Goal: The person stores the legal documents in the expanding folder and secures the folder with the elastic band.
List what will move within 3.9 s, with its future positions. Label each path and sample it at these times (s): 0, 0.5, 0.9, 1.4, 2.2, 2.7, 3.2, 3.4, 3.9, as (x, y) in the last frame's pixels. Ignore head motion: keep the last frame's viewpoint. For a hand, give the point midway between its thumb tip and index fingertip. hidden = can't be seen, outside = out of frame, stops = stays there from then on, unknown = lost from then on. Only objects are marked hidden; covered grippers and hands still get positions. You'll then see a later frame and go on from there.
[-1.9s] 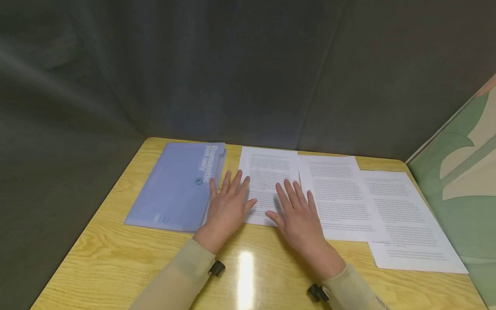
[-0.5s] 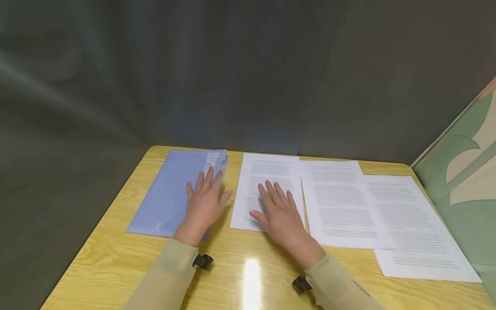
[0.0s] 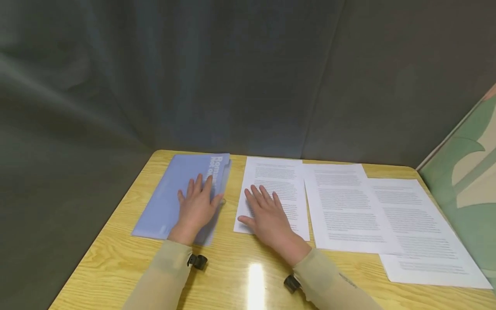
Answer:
blue plastic expanding folder: (184, 197) (184, 197) (184, 198) (184, 198) (188, 200) (191, 200) (198, 200) stops
left hand: (221, 186) (218, 192) (217, 195) (216, 196) (213, 189) (209, 187) (205, 182) stops
right hand: (249, 204) (241, 203) (237, 203) (235, 204) unknown

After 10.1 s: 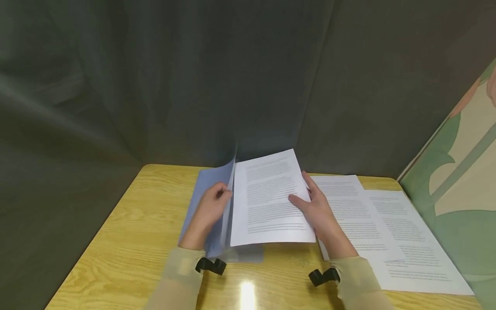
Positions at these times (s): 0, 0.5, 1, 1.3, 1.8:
printed white document: hidden (267, 199) (262, 201) (258, 203) (255, 204)

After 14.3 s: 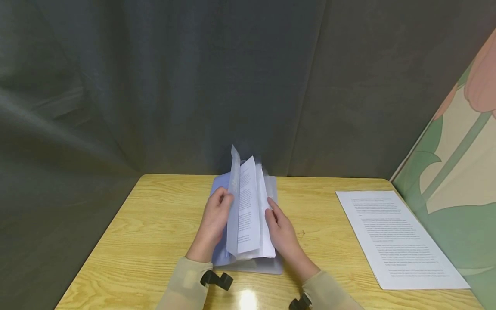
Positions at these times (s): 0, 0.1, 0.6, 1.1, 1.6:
right hand: (273, 203) (272, 204) (271, 204) (274, 202) (295, 199)

